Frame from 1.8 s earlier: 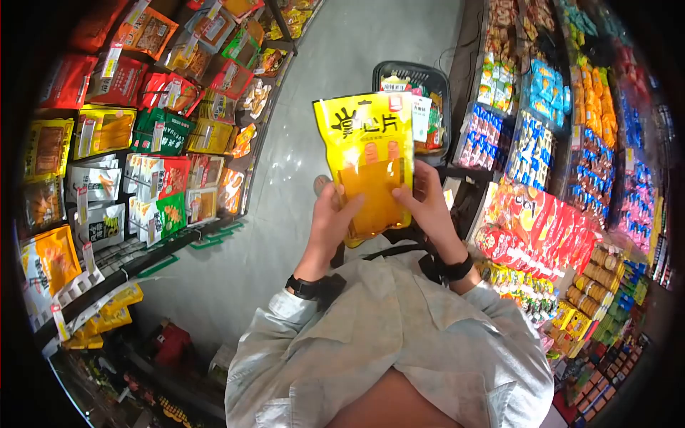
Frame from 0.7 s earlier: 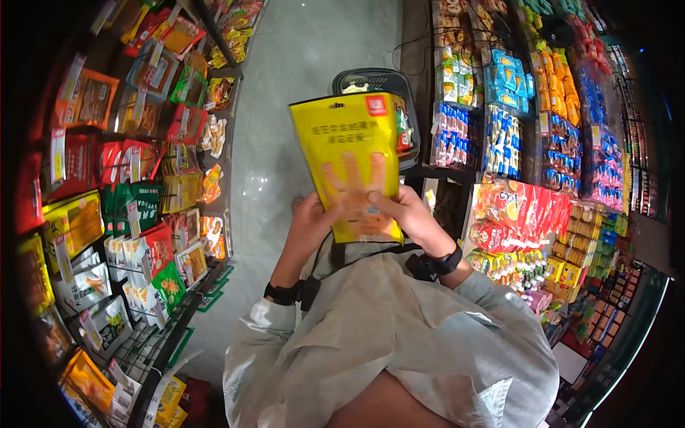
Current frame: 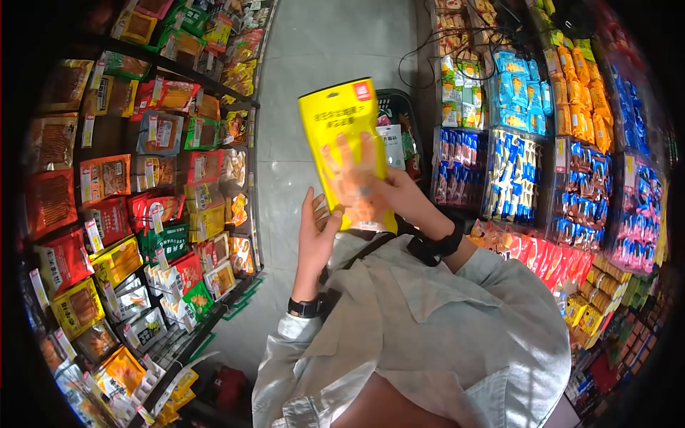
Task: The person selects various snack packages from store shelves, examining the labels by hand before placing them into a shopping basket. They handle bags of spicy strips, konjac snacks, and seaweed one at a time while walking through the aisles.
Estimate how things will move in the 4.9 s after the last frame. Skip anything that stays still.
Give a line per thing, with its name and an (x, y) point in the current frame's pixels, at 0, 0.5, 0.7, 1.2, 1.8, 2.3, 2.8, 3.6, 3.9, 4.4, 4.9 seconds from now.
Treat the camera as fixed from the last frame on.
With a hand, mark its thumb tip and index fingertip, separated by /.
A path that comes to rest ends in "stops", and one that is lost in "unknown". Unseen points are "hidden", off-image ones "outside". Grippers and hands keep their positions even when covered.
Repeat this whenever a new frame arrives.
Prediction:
yellow snack bag with hand graphic: (348, 155) (389, 137) (250, 218) stops
red and white konjac snack bag: (183, 272) (183, 272) (183, 272) (183, 272) (183, 272) (183, 272) (183, 272) (183, 272) (185, 276) (182, 282) (203, 287)
left hand: (337, 214)/(314, 189) (335, 214)/(315, 191) (307, 233)/(295, 216) (238, 289)/(237, 281) (222, 311)/(222, 307) (192, 274)/(193, 271) (196, 299)/(198, 297) (183, 292)/(175, 298) (189, 292)/(185, 296) (189, 293)/(187, 290) (204, 296)/(205, 293)
right hand: (364, 182)/(358, 180) (370, 185)/(370, 162) (337, 201)/(336, 184) (243, 279)/(246, 276) (209, 302)/(212, 298) (178, 247)/(182, 245) (171, 250)/(174, 250) (170, 274)/(169, 272) (162, 274)/(162, 273) (163, 264)/(163, 263) (183, 258)/(183, 257)

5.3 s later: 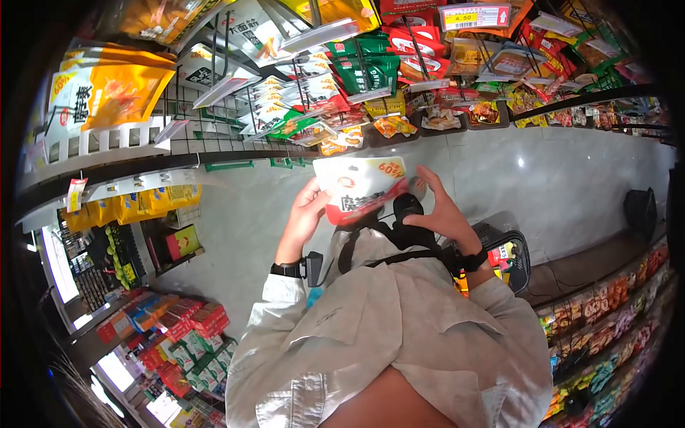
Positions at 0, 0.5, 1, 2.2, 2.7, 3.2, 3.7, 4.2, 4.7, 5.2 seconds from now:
red and white konjac snack bag: (362, 189) (373, 178) (413, 246) (468, 276) (484, 290) (480, 285) stops
left hand: (329, 186)/(335, 172) (330, 226)/(329, 200) (361, 285)/(373, 264) (487, 363)/(489, 349) (461, 346)/(464, 338) (386, 290)/(392, 287) (294, 236)/(298, 235) (267, 214)/(272, 212) (264, 215)/(269, 212) (246, 219)/(251, 216)
right hand: (408, 209)/(416, 176) (374, 243)/(375, 234) (380, 307)/(387, 297) (476, 371)/(489, 365) (474, 353)/(483, 351) (440, 326)/(445, 320) (372, 281)/(373, 273) (329, 185)/(330, 179) (267, 109)/(257, 104) (270, 128)/(269, 128)

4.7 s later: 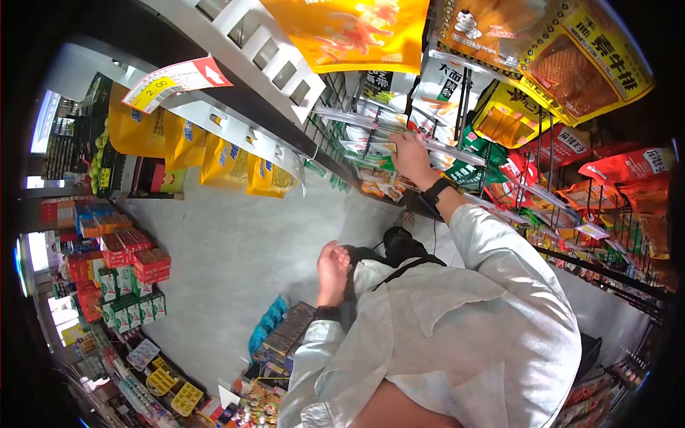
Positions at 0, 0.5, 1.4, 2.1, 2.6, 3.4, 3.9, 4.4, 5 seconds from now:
green and white konjac snack bag: (377, 153) (391, 155) (385, 230) (392, 243) (385, 287) (392, 337) (419, 346) (385, 378) (408, 356)
left hand: (332, 243)/(335, 241) (306, 234)/(311, 233) (337, 233)/(334, 212) (365, 246)/(379, 239) (357, 314)/(370, 309) (367, 398)/(375, 397) (416, 397)/(421, 394) (423, 409)/(430, 408) (440, 400)/(448, 394)
right hand: (396, 150)/(391, 138) (389, 170)/(389, 169) (392, 243)/(396, 243) (378, 294)/(379, 276) (342, 333)/(355, 326) (368, 411)/(375, 405) (400, 413)/(404, 419) (422, 421)/(423, 414) (433, 421)/(436, 413)

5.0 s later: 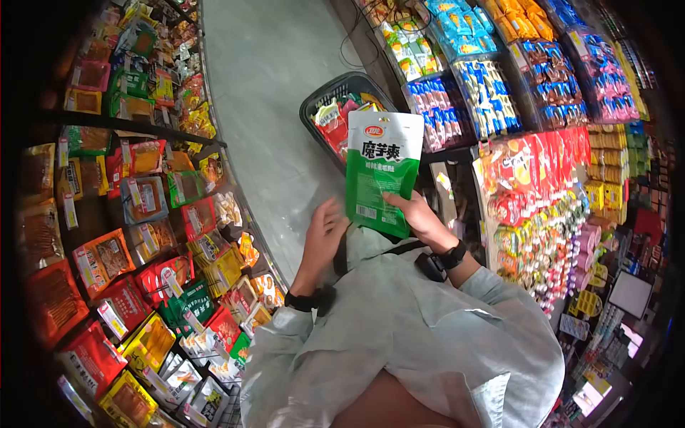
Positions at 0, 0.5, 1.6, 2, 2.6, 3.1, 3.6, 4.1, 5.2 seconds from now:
green and white konjac snack bag: (382, 173) (373, 133) stops
white spicy strips bag: (177, 379) (177, 379) (177, 379) (177, 379) (177, 379) (177, 379) (177, 379) (183, 385) (212, 397)
left hand: (344, 219)/(335, 201) (402, 157)/(397, 148) (346, 270)/(340, 264) (309, 330)/(306, 327) (266, 346)/(264, 344) (224, 351)/(221, 350) (184, 381)/(186, 395) (182, 385)/(188, 390) (220, 401)/(213, 397)
right hand: (386, 194)/(377, 189) (415, 130)/(404, 123) (345, 227)/(342, 228) (307, 321)/(306, 319) (228, 325)/(230, 324) (202, 303)/(206, 303) (202, 320)/(203, 319) (207, 326)/(208, 325) (224, 315)/(225, 314)

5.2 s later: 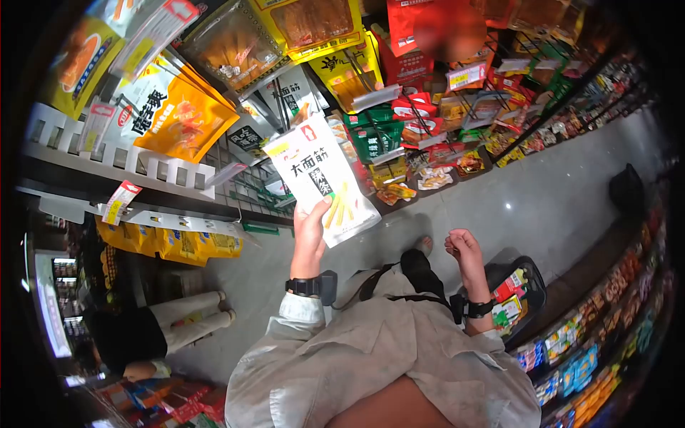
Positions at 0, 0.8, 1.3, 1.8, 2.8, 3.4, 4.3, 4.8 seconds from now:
white spicy strips bag: (321, 180) (419, 329) (467, 396) (475, 416) (521, 363) (528, 339) (575, 355) (566, 372)
left hand: (327, 197)/(324, 182) (400, 339)/(409, 329) (452, 401)/(457, 394) (462, 423)/(467, 414) (507, 367)/(512, 358) (512, 341)/(517, 333) (556, 373)/(560, 366) (547, 370)/(550, 362)
right hand: (454, 235)/(450, 234) (404, 350)/(407, 340) (451, 406)/(455, 398) (461, 424)/(464, 417) (511, 377)/(514, 369) (526, 352)/(529, 343) (561, 368)/(564, 352) (560, 374)/(558, 367)

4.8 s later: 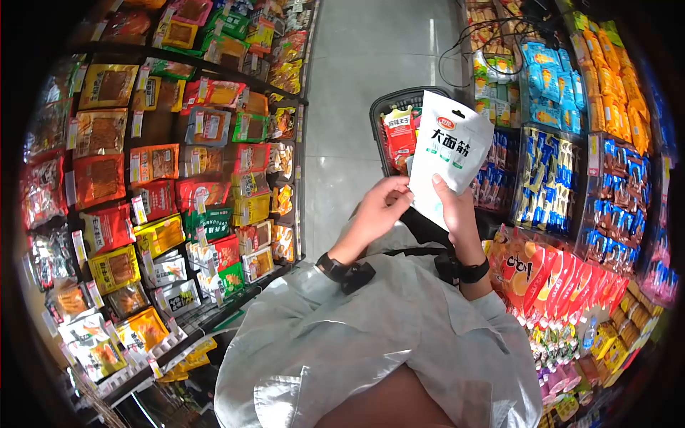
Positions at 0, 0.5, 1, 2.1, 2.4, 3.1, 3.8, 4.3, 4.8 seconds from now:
white spicy strips bag: (447, 158) (418, 134) (417, 133) (417, 133) hidden hidden hidden hidden hidden
small red snack bag with white logo: hidden hidden hidden (191, 198) (191, 198) (191, 198) (202, 198) (196, 205) (213, 211)
left hand: (410, 197)/(409, 181) (371, 219)/(374, 200) (274, 255)/(276, 247) (210, 210)/(212, 205) (214, 193)/(219, 188) (212, 268)/(214, 265) (204, 225)/(206, 225) (202, 217)/(202, 217) (222, 248)/(222, 245)
right hand: (437, 175)/(433, 167) (414, 170)/(446, 144) (280, 251)/(277, 236) (215, 198)/(215, 196) (218, 175)/(219, 175) (220, 180)/(220, 175) (212, 186)/(215, 185) (206, 191)/(207, 191) (225, 191)/(228, 189)

